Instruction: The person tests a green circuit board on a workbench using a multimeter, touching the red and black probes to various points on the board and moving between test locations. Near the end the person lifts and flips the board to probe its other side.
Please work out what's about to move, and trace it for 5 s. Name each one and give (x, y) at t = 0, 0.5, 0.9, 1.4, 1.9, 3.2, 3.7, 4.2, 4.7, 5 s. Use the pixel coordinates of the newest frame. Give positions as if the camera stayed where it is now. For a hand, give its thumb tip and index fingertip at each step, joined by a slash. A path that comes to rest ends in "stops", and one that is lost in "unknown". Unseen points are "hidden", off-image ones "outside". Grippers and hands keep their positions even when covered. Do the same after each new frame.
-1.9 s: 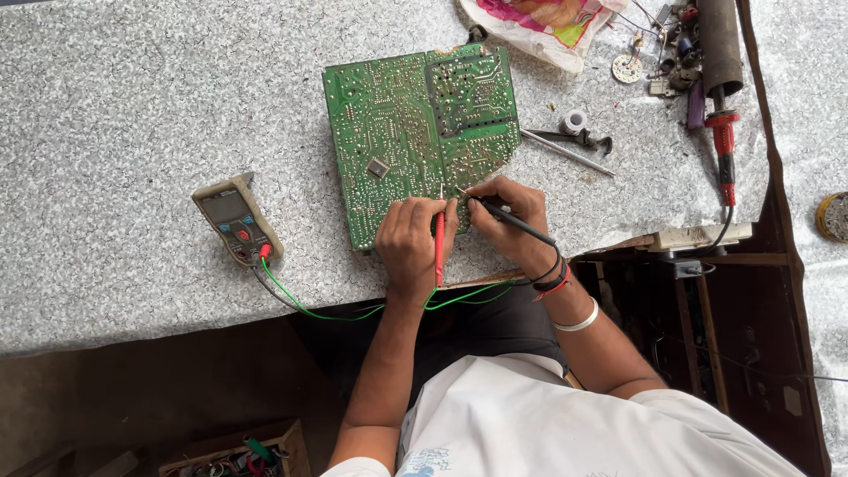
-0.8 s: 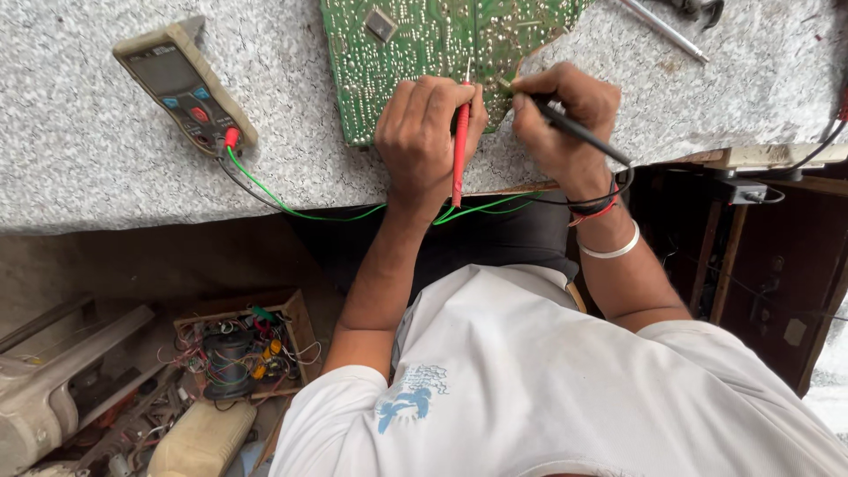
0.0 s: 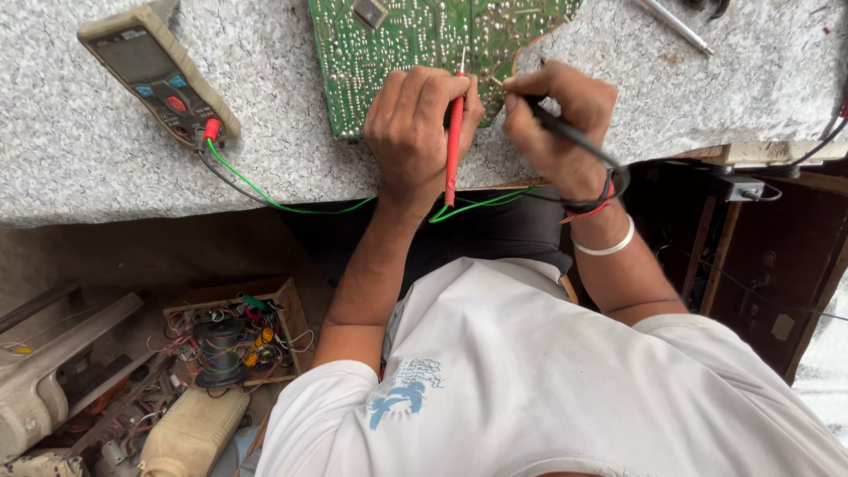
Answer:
red multimeter probe: (451, 140) (455, 153) (453, 153) (451, 132) (447, 90) (455, 1) (453, 22) (453, 27) (466, 52) (470, 78)
black multimeter probe: (562, 129) (563, 134) (561, 136) (559, 128) (571, 86) outside outside (588, 5) (605, 27) (626, 34)
right hand: (516, 93)/(517, 88) (517, 99)/(516, 97) (515, 105)/(514, 98) (510, 89)/(511, 83) (515, 39)/(516, 30) outside outside outside outside outside

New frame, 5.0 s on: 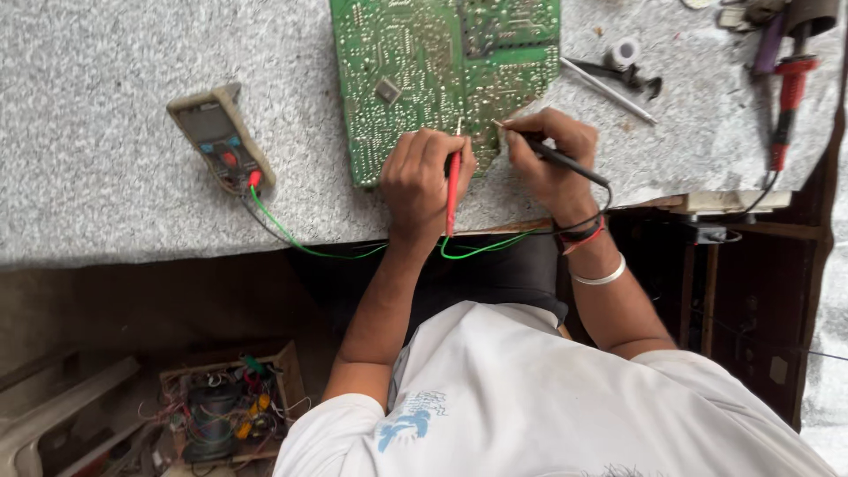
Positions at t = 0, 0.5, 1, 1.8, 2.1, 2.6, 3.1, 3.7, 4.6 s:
red multimeter probe: (453, 188) (443, 225) (439, 238) (434, 239) (435, 239) (438, 239) (442, 237) (445, 235) (448, 234)
black multimeter probe: (559, 158) (532, 207) (520, 222) (513, 224) (521, 216) (520, 219) (516, 224) (518, 222) (527, 216)
left hand: (469, 143)/(456, 148) (458, 181)/(444, 189) (453, 196)/(440, 204) (448, 194)/(436, 202) (448, 197)/(439, 203) (453, 196)/(441, 202) (455, 194)/(444, 200) (457, 191)/(446, 199) (463, 192)/(450, 198)
right hand: (506, 135)/(505, 127) (493, 176)/(490, 172) (479, 194)/(482, 189) (478, 194)/(477, 186) (478, 195)/(477, 185) (480, 193)/(482, 185) (478, 199)/(481, 189) (484, 194)/(481, 186) (487, 195)/(487, 186)

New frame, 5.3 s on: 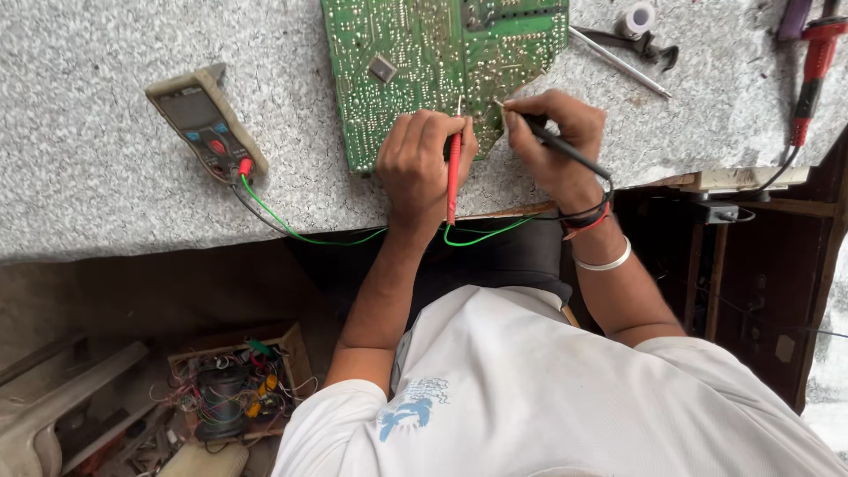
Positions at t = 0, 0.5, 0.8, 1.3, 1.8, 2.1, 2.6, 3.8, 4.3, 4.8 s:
red multimeter probe: (453, 172) (453, 185) (452, 186) (439, 184) (408, 162) (417, 164) (424, 145) (419, 180) (419, 180) (425, 184)
black multimeter probe: (562, 146) (552, 165) (551, 161) (538, 165) (499, 145) (517, 132) (506, 117) (504, 144) stops
left hand: (469, 119)/(456, 127) (470, 136)/(454, 144) (469, 137)/(452, 143) (452, 139)/(443, 143) (432, 115)/(412, 125) (438, 107)/(423, 114) (436, 90)/(422, 103) (436, 139)/(424, 139) (439, 138)/(427, 138) (444, 138)/(430, 140)
right hand: (508, 118)/(508, 109) (507, 131)/(508, 124) (505, 129)/(505, 123) (489, 127)/(488, 120) (455, 118)/(461, 105) (472, 108)/(478, 93) (454, 75)/(458, 70) (457, 114)/(459, 107) stops

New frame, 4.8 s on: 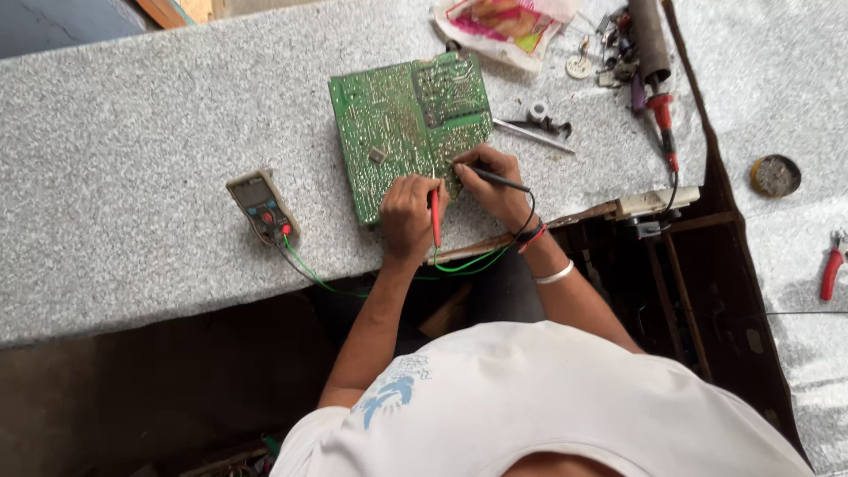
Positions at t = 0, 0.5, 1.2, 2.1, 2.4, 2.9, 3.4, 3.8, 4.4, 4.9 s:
red multimeter probe: (436, 216) (438, 225) (436, 239) (434, 256) (434, 259) (435, 258) stops
black multimeter probe: (494, 178) (501, 187) (505, 199) (510, 213) (512, 213) (512, 211) (517, 209) (509, 208) (503, 209) (508, 204)
left hand: (446, 179)/(436, 181) (452, 197)/(441, 189) (445, 214)/(435, 207) (441, 225)/(433, 220) stops
right hand: (453, 162)/(451, 157) (462, 171)/(462, 170) (473, 179)/(475, 175) (479, 191)/(478, 188) (480, 192)/(479, 190) (479, 189)/(478, 187) (487, 181)/(486, 182) (480, 185)/(479, 184) stops

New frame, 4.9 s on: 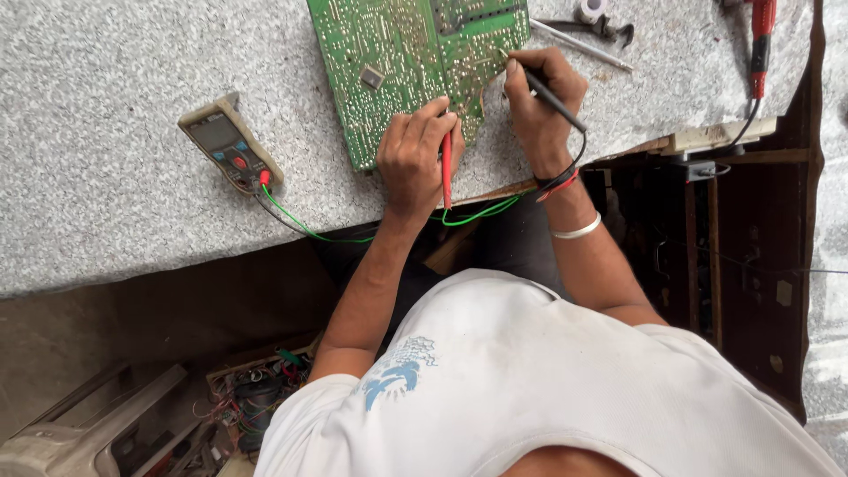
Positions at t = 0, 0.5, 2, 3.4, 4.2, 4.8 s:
red multimeter probe: (447, 166) (447, 163) (421, 97) (403, 85) (406, 88) (414, 94)
black multimeter probe: (551, 98) (541, 100) (529, 105) (505, 138) (506, 122) (516, 110)
left hand: (457, 125)/(450, 118) (459, 122)/(449, 116) (472, 57)/(456, 60) (479, 61)/(473, 47) (475, 55)/(465, 49) (469, 59)/(460, 48)
right hand: (510, 64)/(511, 60) (510, 58)/(509, 55) (485, 61)/(489, 44) (468, 79)/(463, 65) (464, 76)/(464, 52) (479, 73)/(480, 50)

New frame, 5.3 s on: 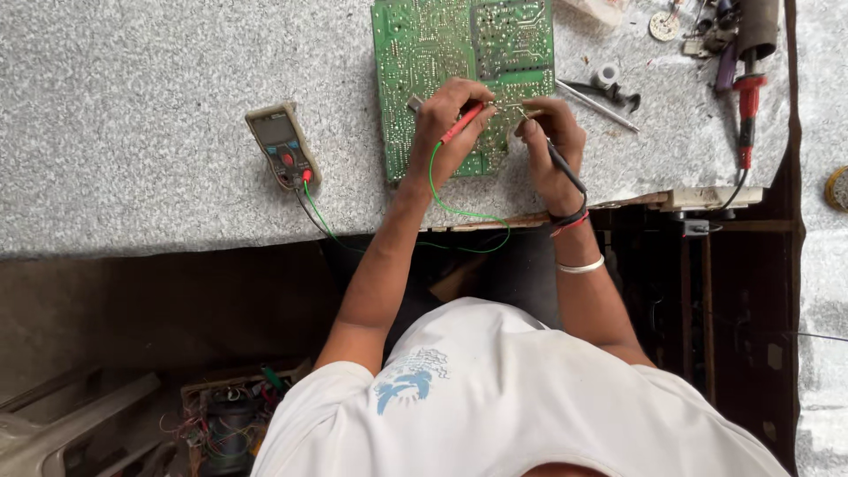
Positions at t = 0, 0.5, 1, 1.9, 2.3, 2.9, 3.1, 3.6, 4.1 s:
red multimeter probe: (462, 122) (456, 118) (458, 119) (458, 125) (453, 135) (437, 147) (445, 149) (453, 157) (453, 157)
black multimeter probe: (558, 158) (555, 167) (550, 166) (537, 179) (538, 184) (528, 182) (529, 184) (528, 191) (539, 182)
left hand: (499, 107)/(493, 88) (497, 106)/(483, 96) (497, 113)/(483, 110) (504, 140)/(489, 129) (495, 149)/(491, 135) (472, 122)/(480, 114) (484, 130)/(487, 109) (490, 137)/(493, 119) (489, 139)/(495, 120)
right hand: (531, 119)/(527, 108) (517, 132)/(522, 131) (507, 143)/(511, 143) (493, 141)/(500, 135) (493, 145)/(498, 141) (493, 147)/(488, 125) (492, 147)/(489, 123) (493, 154)/(488, 134) (507, 139)/(508, 111)

